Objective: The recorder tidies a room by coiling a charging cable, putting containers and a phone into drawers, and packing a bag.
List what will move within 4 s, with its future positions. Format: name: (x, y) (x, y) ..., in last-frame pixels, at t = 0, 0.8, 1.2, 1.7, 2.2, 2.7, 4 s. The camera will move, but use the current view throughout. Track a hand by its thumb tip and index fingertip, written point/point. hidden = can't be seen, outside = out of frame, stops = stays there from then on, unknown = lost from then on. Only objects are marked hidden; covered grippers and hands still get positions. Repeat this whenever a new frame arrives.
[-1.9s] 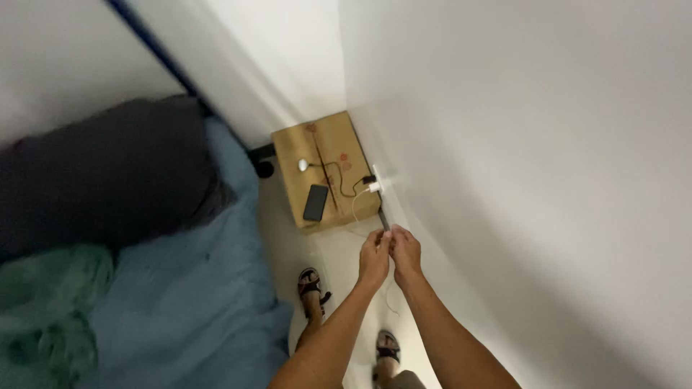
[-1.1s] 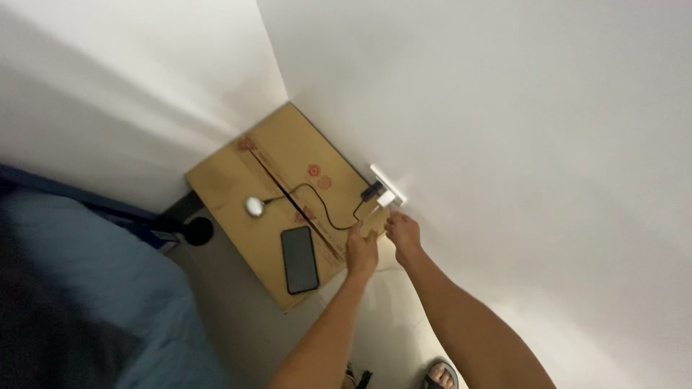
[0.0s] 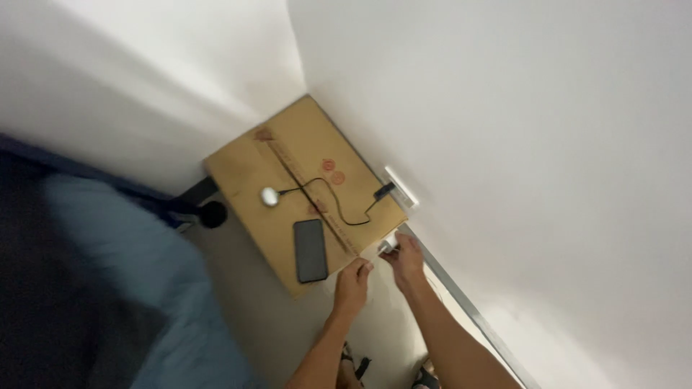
black smartphone: (310, 251) (325, 236) (370, 324) outside outside hidden hidden
white charger adapter: (389, 243) hidden hidden hidden outside hidden hidden
white charging cable: (367, 266) (312, 233) (353, 303) outside outside outside hidden
left hand: (370, 264)/(370, 272) (312, 241)/(315, 243) (350, 308)/(348, 311) outside outside outside unknown
right hand: (400, 235)/(395, 236) (333, 248)/(338, 253) (367, 331)/(372, 330) outside outside outside unknown

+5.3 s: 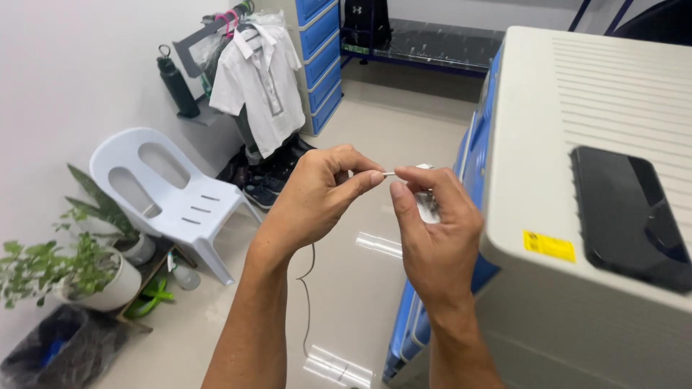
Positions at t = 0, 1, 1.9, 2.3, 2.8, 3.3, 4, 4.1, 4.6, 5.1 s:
white charger adapter: (428, 203) (541, 11) (578, 27) (590, 32) outside stops
white charging cable: (313, 257) (521, 61) (494, 99) (496, 98) (505, 94) (559, 95) (550, 80) (572, 78) (543, 89) (575, 86)
left hand: (379, 176)/(378, 178) (512, 60)/(516, 67) (569, 91)/(572, 101) (569, 93)/(574, 101) (577, 96)/(585, 98) (554, 106)/(545, 119) (569, 80)/(567, 95) (552, 101)/(549, 117) (562, 75)/(564, 89) (541, 104)/(547, 113)
right hand: (393, 184)/(399, 170) (614, 80)/(667, 60) (624, 127)/(686, 122) (658, 113)/(689, 118) (594, 65)/(569, 89) (655, 55)/(642, 44) (564, 66)/(536, 65) (587, 62)/(562, 54) (554, 82)/(525, 89) (577, 65)/(571, 80)

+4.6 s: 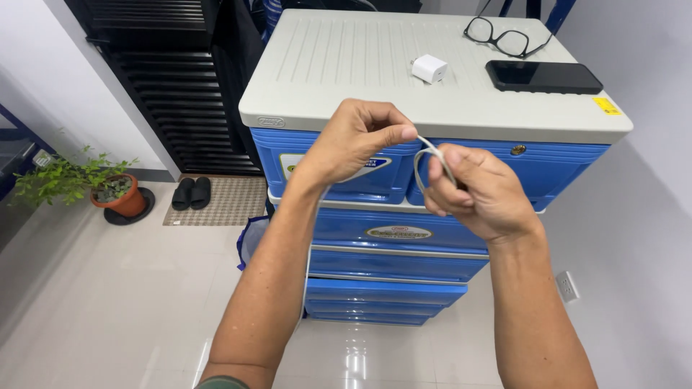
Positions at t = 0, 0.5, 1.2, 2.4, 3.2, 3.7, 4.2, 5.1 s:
white charging cable: (430, 160) (441, 131) (449, 146) (412, 162) (400, 155) (407, 161) (425, 172) (409, 167)
left hand: (414, 136)/(413, 141) (424, 168)/(419, 166) (426, 190)/(421, 188) (407, 133)/(419, 140) (394, 122)/(402, 132) (411, 131)/(415, 146) (419, 166)/(422, 162) (412, 122)/(411, 125)
right hand: (452, 147)/(435, 177) (436, 119)/(427, 131) (454, 123)/(441, 126) (436, 133)/(427, 145) (427, 149)/(416, 144) (417, 150)/(426, 147) (430, 155)/(436, 154) (427, 151)/(427, 151)

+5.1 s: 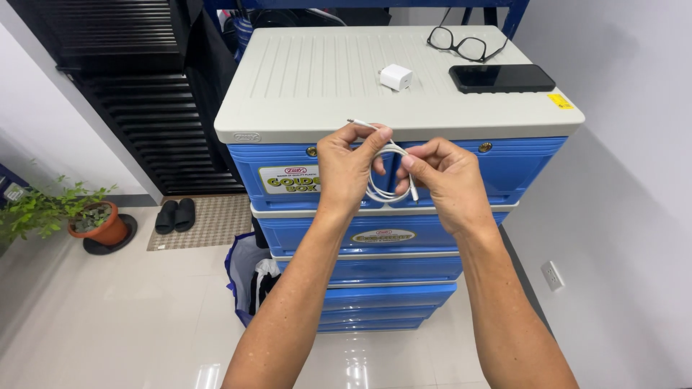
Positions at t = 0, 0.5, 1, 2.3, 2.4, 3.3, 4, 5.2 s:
white charging cable: (389, 173) (395, 167) (393, 171) (384, 157) (384, 157) (387, 154) (391, 130) (340, 159)
left hand: (389, 130)/(388, 132) (369, 136)/(386, 133) (385, 162)/(378, 146) (368, 154)/(369, 148) (367, 156)/(367, 152) (367, 159)/(366, 156) (326, 183)/(331, 189) (327, 163)/(326, 162)
right hand: (405, 156)/(406, 157) (410, 148)/(413, 149) (403, 147)/(408, 149) (398, 142)/(391, 128) (399, 143)/(391, 127) (403, 135)/(392, 119) (398, 127)/(399, 104) (342, 153)/(331, 134)

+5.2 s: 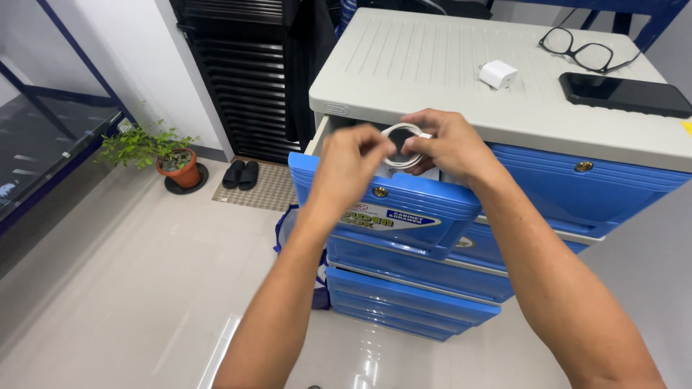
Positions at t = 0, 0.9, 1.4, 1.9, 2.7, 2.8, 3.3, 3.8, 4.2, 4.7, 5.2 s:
black smartphone: (625, 95) (625, 95) (625, 95) (625, 95) (625, 95) (625, 95) (625, 95) (625, 95) (625, 95) (627, 107) (609, 109)
white charger adapter: (497, 75) (497, 75) (497, 75) (513, 75) (407, 171) (403, 174) hidden hidden hidden hidden hidden
white charging cable: (403, 146) (401, 165) hidden hidden hidden hidden hidden hidden hidden hidden hidden
blue plastic drawer with Golden Box label: (378, 211) (378, 211) (378, 211) (378, 211) (378, 211) (378, 211) (396, 215) (409, 199) (411, 182) (383, 184) (383, 184)
left hand: (390, 146)/(389, 146) (394, 159)/(391, 159) (419, 155)/(420, 151) (452, 95)/(452, 93) (397, 191)/(398, 174) (393, 188)/(396, 173) (414, 212)/(410, 179) (426, 190)/(419, 132) (419, 158)/(411, 118) (487, 117)/(469, 95) (515, 106)/(502, 87)
right hand: (406, 141)/(399, 121) (413, 175)/(404, 162) (454, 115)/(449, 115) (501, 93)/(520, 71) (406, 190)/(406, 177) (400, 192)/(400, 183) (397, 185)/(397, 184) (425, 203)/(429, 133) (424, 163)/(430, 125) (594, 113)/(608, 77) (575, 131)/(606, 86)

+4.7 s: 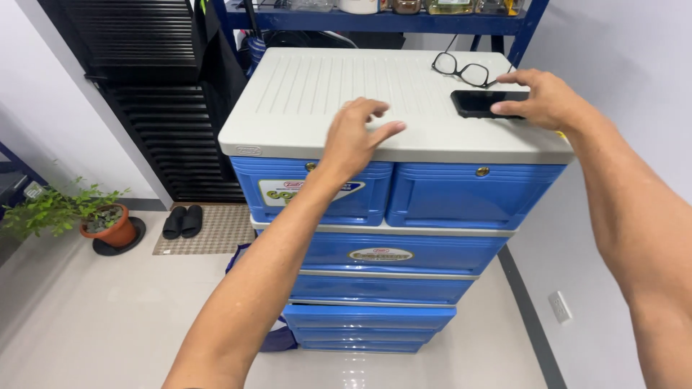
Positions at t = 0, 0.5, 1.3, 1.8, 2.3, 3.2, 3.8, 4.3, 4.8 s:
black smartphone: (500, 105) (485, 108) (114, 198) outside outside outside outside outside outside
left hand: (403, 126)/(386, 109) (427, 113)/(414, 99) (80, 170)/(128, 151) outside outside outside outside outside outside
right hand: (493, 112)/(499, 81) (482, 129)/(501, 88) (194, 161)/(167, 141) outside outside outside outside outside outside

